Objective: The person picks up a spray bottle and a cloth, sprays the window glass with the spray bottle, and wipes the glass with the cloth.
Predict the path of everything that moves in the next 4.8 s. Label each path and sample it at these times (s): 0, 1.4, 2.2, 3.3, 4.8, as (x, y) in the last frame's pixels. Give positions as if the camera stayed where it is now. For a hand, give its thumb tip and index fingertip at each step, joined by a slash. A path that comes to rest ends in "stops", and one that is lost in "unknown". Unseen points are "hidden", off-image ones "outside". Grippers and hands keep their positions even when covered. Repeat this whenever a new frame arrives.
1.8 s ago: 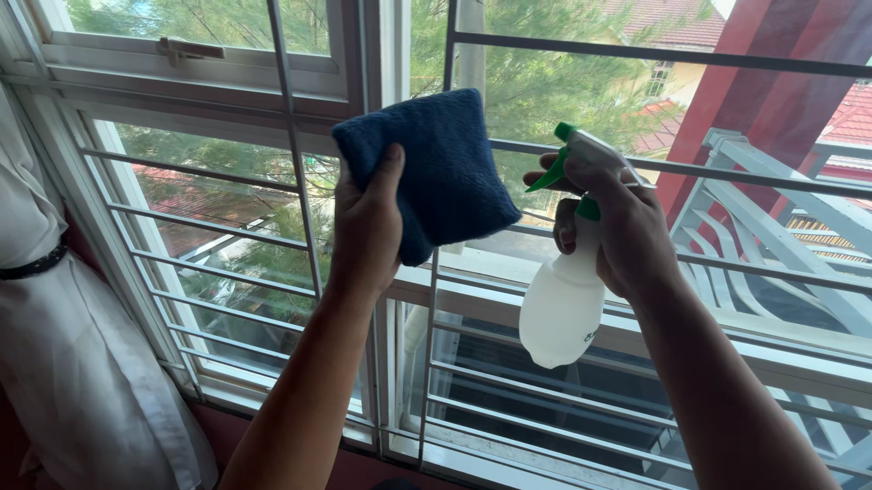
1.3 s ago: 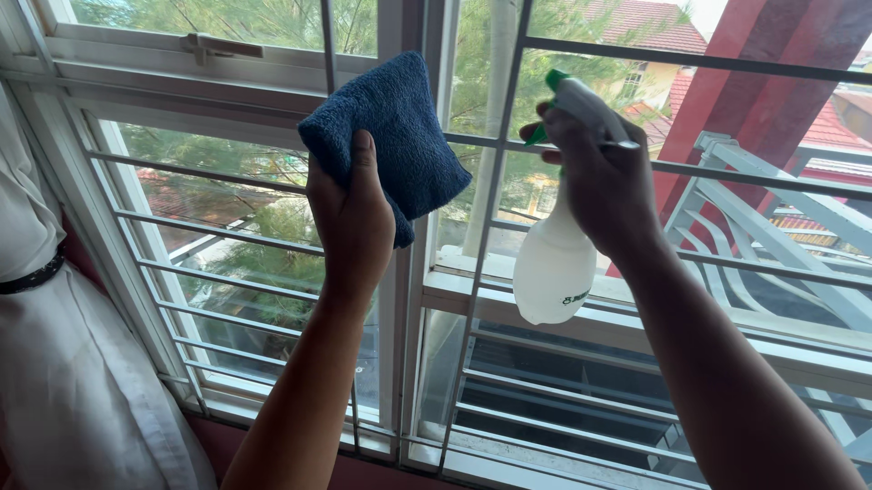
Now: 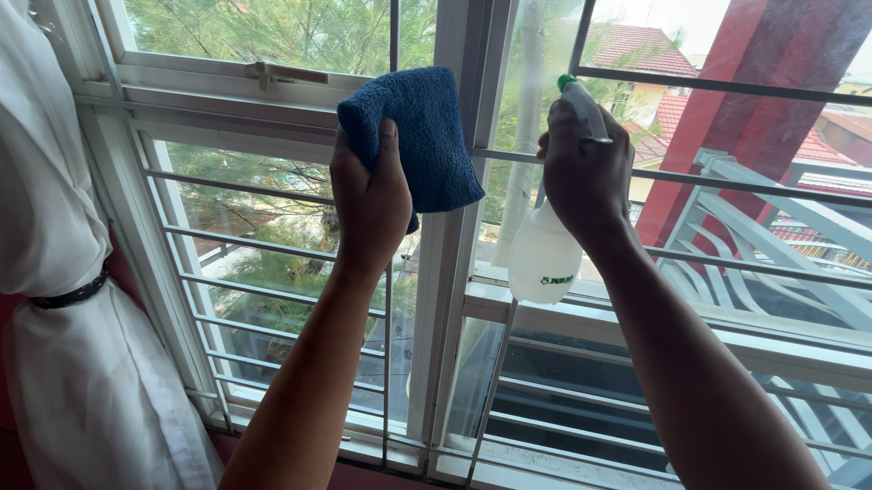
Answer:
blue cloth: (416, 139) (492, 142) (558, 27) outside outside
white spray bottle with green nozzle: (552, 211) (670, 234) (639, 242) stops
left hand: (385, 124)/(398, 126) (464, 129)/(464, 120) (537, 16)/outside (534, 19)/outside (543, 20)/outside
right hand: (559, 105)/(549, 117) (680, 124)/(671, 150) (659, 126)/(686, 95) (645, 44)/(657, 81) (653, 46)/(658, 76)

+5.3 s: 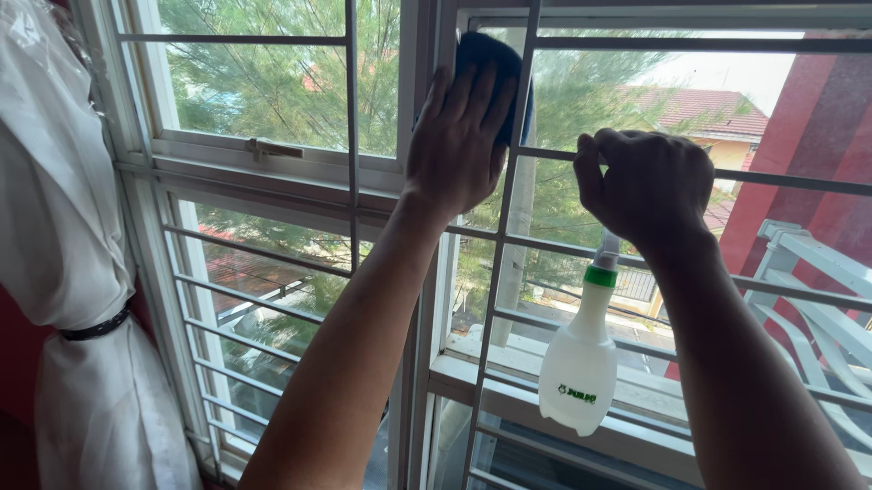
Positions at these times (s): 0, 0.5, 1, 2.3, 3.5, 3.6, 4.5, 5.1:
blue cloth: (490, 87) (482, 158) (484, 142) (495, 164) (492, 140) (491, 147) (504, 84) (493, 133)
left hand: (507, 139)/(508, 72) (491, 204)/(494, 150) (493, 182)/(496, 125) (501, 206)/(505, 152) (495, 180)/(497, 128) (487, 179)/(496, 139) (520, 111)/(523, 49) (508, 173)/(506, 119)
right hand: (584, 142)/(602, 166) (589, 141)/(604, 151) (599, 131)/(614, 66) (614, 135)/(638, 55) (620, 136)/(633, 60) stops

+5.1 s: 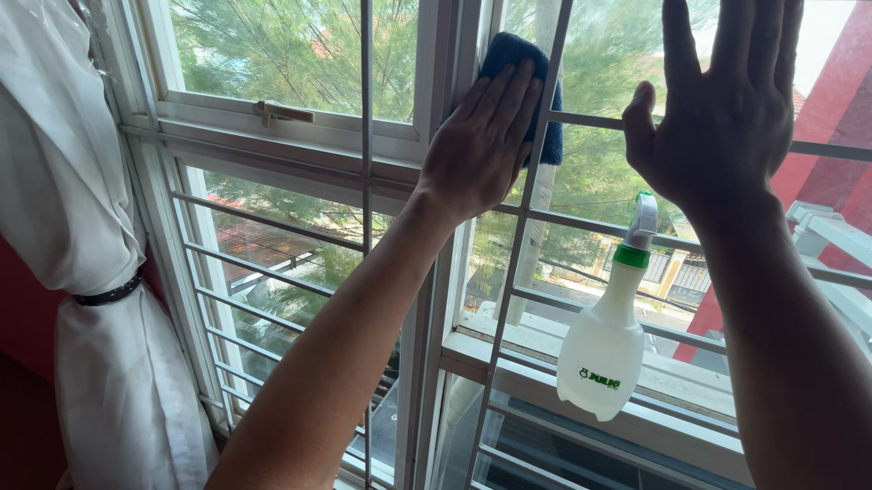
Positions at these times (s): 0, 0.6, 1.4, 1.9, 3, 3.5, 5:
blue cloth: (518, 95) (527, 34) (521, 97) (533, 49) (513, 136) (528, 57) (524, 107)
left hand: (533, 139)/(533, 79) (524, 57)/outside (513, 133)/(536, 77) (531, 84)/(545, 22) (513, 179)/(523, 124) (534, 90)/(538, 27) (522, 149)/(534, 83)
right hand: (664, 98)/(686, 3) (656, 92)/outside (663, 89)/outside (663, 81)/outside (650, 93)/outside (648, 88)/outside (657, 95)/outside

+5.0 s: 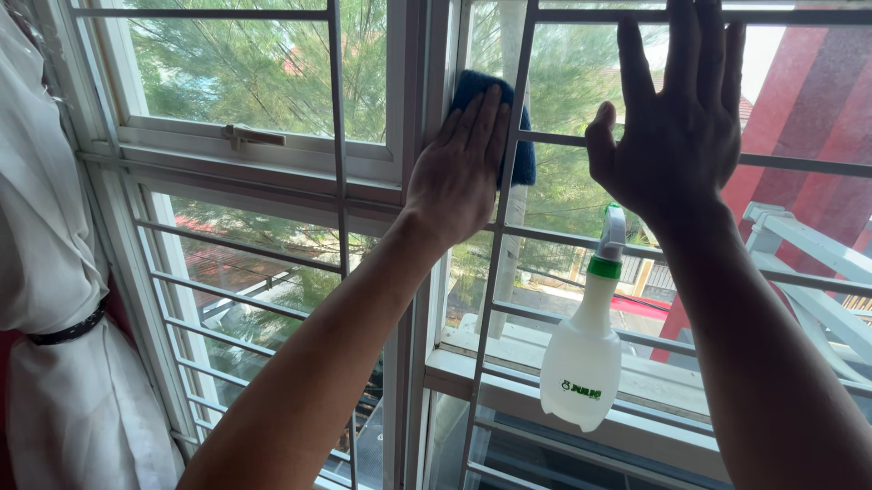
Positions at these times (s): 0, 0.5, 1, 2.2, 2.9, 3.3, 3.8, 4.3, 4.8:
blue cloth: (490, 125) (499, 53) (497, 111) (500, 58) (490, 157) (498, 109) (505, 70) (499, 100) (490, 154)
left hand: (492, 165)/(499, 103) (512, 92)/(506, 21) (489, 148)/(514, 94) (499, 98)/(511, 28) (490, 197)/(500, 152) (486, 143)/(508, 83) (487, 102)/(517, 36) (491, 142)/(512, 87) (492, 188)/(500, 138)

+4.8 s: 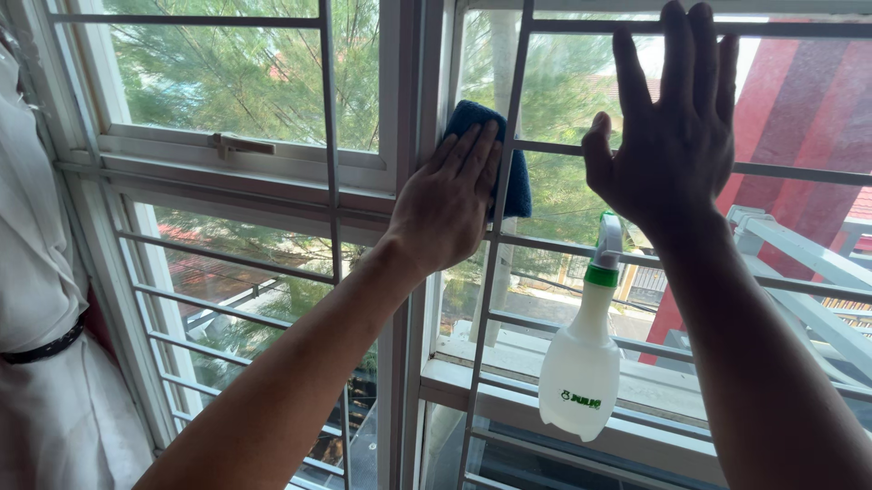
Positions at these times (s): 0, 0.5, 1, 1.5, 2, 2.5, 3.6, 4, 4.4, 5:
blue cloth: (486, 157) (489, 78) (492, 80) (483, 133) (483, 95) (490, 61) (482, 128) (491, 65) (496, 77) (488, 157)
left hand: (489, 191)/(496, 141) (492, 111)/(498, 48) (493, 111)/(504, 57) (490, 171)/(494, 135) (481, 121)/(493, 79) (490, 91)/(495, 32) (482, 166)/(483, 111) (498, 91)/(493, 22) (503, 120)/(504, 53) (491, 201)/(494, 143)

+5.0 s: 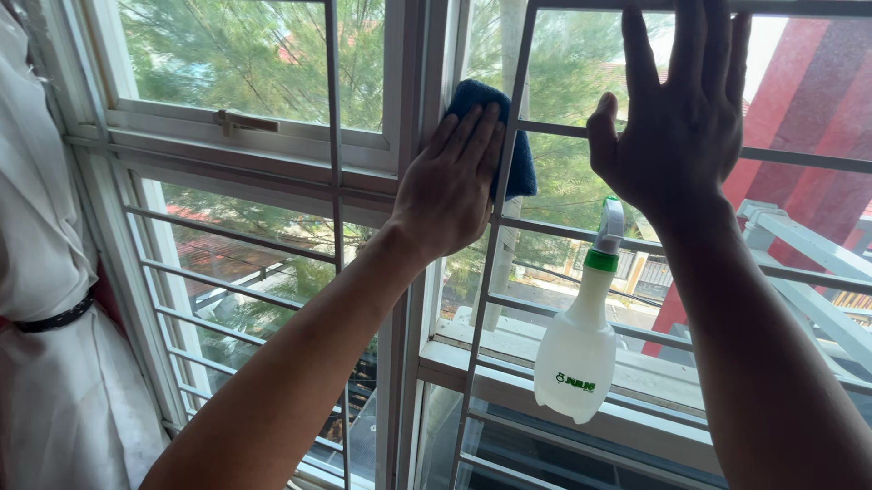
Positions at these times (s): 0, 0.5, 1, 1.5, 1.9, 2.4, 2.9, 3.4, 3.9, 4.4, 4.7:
blue cloth: (490, 139) (497, 61) (496, 80) (490, 146) (490, 86) (505, 56) (492, 138) (490, 97) (500, 41) (492, 117) (490, 141)
left hand: (492, 184)/(496, 125) (493, 93)/(494, 14) (496, 128)/(505, 55) (493, 191)/(493, 134) (493, 118)/(499, 55) (508, 81)/(510, 8) (496, 180)/(500, 121) (502, 133)/(493, 65) (500, 79)/(499, 3) (485, 154)/(499, 96) (489, 177)/(495, 120)

